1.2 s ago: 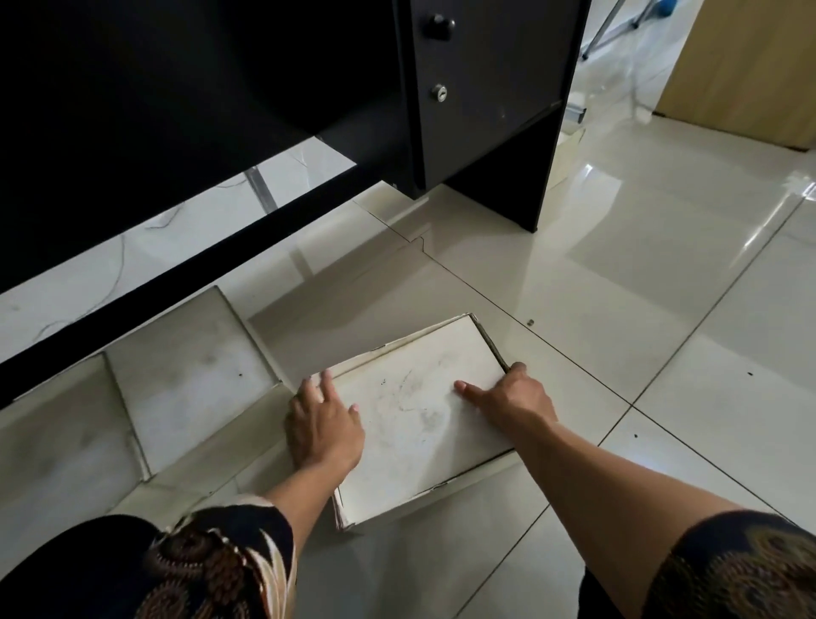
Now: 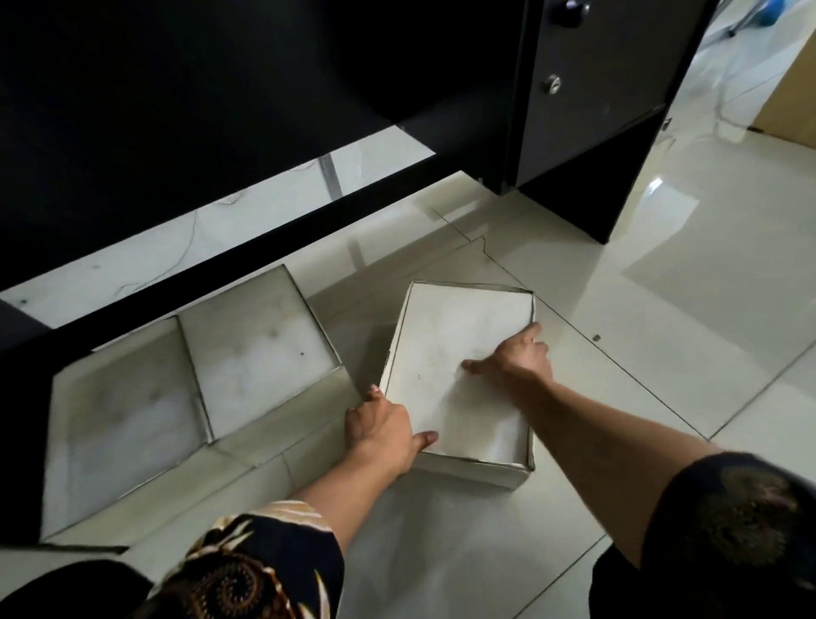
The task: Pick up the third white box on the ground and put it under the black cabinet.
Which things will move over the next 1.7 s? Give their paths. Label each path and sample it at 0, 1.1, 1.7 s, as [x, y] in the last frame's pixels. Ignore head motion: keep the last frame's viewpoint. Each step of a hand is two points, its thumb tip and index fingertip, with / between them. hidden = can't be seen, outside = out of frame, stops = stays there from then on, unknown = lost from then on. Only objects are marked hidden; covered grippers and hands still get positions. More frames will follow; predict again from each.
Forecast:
white cardboard box: [459, 376] [421, 345] [375, 304]
left hand: [431, 427]/[378, 395] [439, 431]/[424, 368] [370, 378]/[328, 348]
right hand: [466, 358]/[533, 333] [445, 392]/[531, 366] [380, 348]/[462, 323]

